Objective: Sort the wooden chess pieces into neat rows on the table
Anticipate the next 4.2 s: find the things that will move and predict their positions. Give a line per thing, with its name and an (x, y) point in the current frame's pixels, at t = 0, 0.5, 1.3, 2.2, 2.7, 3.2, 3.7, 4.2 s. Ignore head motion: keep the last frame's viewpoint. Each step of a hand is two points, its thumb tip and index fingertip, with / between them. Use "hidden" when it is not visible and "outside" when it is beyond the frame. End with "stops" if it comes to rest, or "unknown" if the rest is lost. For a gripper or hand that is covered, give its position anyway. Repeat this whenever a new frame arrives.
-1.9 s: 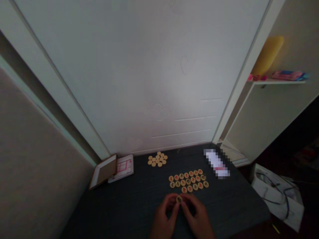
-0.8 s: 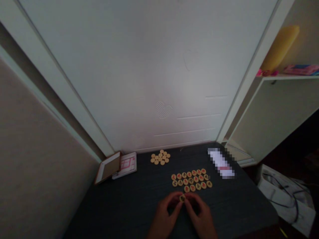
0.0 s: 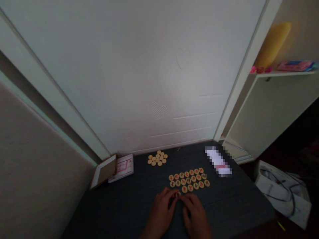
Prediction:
round wooden chess piece: (150, 162) (150, 162) (147, 165) (173, 203) (174, 202) (174, 203) (174, 205) (173, 202)
left hand: (177, 198)/(180, 192) (165, 192)/(168, 188) (148, 168)/(149, 166) (176, 205)/(177, 199) (174, 199)/(177, 196) (175, 202)/(177, 198) (175, 202)/(175, 202) (177, 204)/(176, 202)
right hand: (187, 207)/(178, 198) (186, 206)/(177, 193) (183, 203)/(178, 195) (178, 207)/(175, 206) (176, 209)/(174, 202) (178, 209)/(175, 200) (178, 211)/(175, 203) (178, 210)/(175, 203)

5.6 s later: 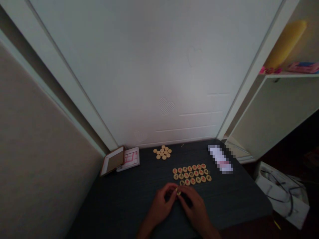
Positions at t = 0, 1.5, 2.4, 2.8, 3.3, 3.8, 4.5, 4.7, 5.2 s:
round wooden chess piece: (178, 193) (176, 190) (176, 183) stops
left hand: (179, 191)/(181, 189) (174, 195)/(178, 192) (175, 188)/(178, 186) (173, 187)/(178, 181) (174, 188)/(180, 183) (174, 188)/(180, 184) stops
right hand: (181, 197)/(177, 191) (181, 197)/(176, 192) (188, 194)/(182, 186) stops

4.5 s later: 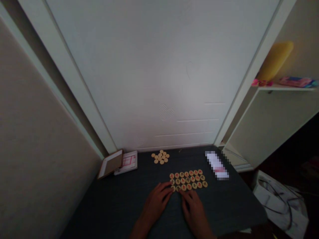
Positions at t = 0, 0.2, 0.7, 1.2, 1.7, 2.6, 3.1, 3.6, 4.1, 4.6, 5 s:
round wooden chess piece: (153, 155) (153, 155) (153, 155) (153, 155) (153, 155) (161, 177) (167, 195) (174, 198) (173, 197) (175, 199) (183, 198)
left hand: (170, 194)/(176, 190) (170, 194)/(176, 191) (171, 195)/(176, 192) (161, 179)/(165, 176) (153, 162)/(155, 159) (151, 158)/(153, 158) (169, 198)/(169, 193) (174, 197)/(175, 196) (175, 198)/(175, 196) (175, 198)/(176, 197) (184, 196)/(185, 196)
right hand: (185, 199)/(179, 191) (185, 200)/(179, 191) (185, 200)/(179, 190) (184, 198)/(179, 191) (182, 182)/(179, 178) (173, 164)/(170, 163) (172, 201)/(167, 194) (176, 202)/(173, 199) (175, 204)/(173, 196) (177, 204)/(174, 196) (183, 200)/(181, 195)

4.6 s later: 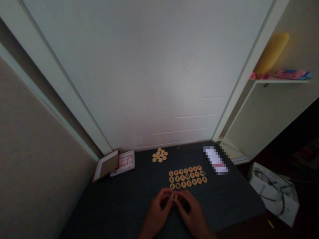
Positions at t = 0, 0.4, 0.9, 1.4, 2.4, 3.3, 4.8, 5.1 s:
round wooden chess piece: (175, 197) (183, 196) (197, 161) (190, 159) (172, 170) (199, 157) (196, 163) (196, 163)
left hand: (175, 197)/(176, 195) (184, 194)/(185, 193) (165, 165)/(166, 163) (163, 164)/(163, 162) (170, 171)/(173, 167) (164, 168)/(165, 166) (162, 167)/(163, 165) (155, 163)/(156, 159)
right hand: (177, 202)/(174, 195) (184, 198)/(181, 193) (197, 165)/(197, 162) (189, 163)/(189, 158) (173, 173)/(170, 167) (200, 156)/(200, 157) (204, 163)/(199, 161) (200, 180)/(196, 176)

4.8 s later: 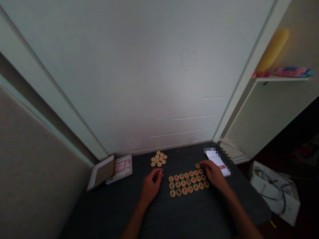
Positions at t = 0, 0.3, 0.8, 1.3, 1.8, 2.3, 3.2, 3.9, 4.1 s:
round wooden chess piece: (153, 164) (153, 165) (151, 173) (172, 206) (172, 204) (170, 206) (171, 207) stops
left hand: (162, 172)/(163, 171) (154, 168)/(155, 164) (153, 176)/(154, 174) (173, 207)/(174, 203) (172, 204)/(174, 201) (173, 208)/(171, 206) (175, 208)/(175, 208) (174, 208)/(176, 207) (175, 210)/(176, 204)
right hand: (205, 167)/(200, 164) (202, 186)/(198, 181) (180, 204)/(174, 202) (177, 209)/(173, 202) (176, 210)/(172, 205) (175, 214)/(169, 202) (176, 213)/(169, 202) (176, 210)/(170, 204) (177, 209)/(171, 203)

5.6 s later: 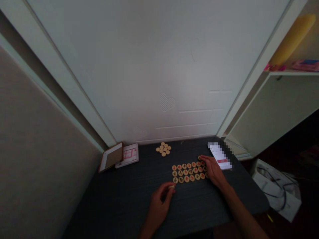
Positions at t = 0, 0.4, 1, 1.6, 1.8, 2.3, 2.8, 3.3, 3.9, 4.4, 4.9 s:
round wooden chess piece: (171, 187) (171, 187) (171, 185) (194, 155) (196, 157) stops
round wooden chess piece: (163, 154) (163, 154) (163, 154) (163, 154) (163, 154) (163, 154) (163, 154) (163, 154) (163, 154) (163, 155) (163, 163)
left hand: (174, 189)/(175, 186) (173, 189)/(174, 184) (173, 186)/(172, 185) (195, 155)/(195, 154) (197, 157)/(197, 157) (197, 157)/(198, 157) (197, 157)/(198, 157) (197, 157)/(197, 157) (186, 151)/(187, 151) (162, 162)/(164, 158) (164, 168)/(165, 165)
right hand: (207, 161)/(200, 158) (208, 160)/(200, 158) (209, 159)/(201, 158) (210, 158)/(202, 158) (210, 157)/(202, 157) (209, 157)/(201, 157) (209, 157)/(202, 157) (209, 158)/(201, 157) (210, 158)/(202, 157) (211, 165)/(203, 163) (184, 190)/(178, 185)

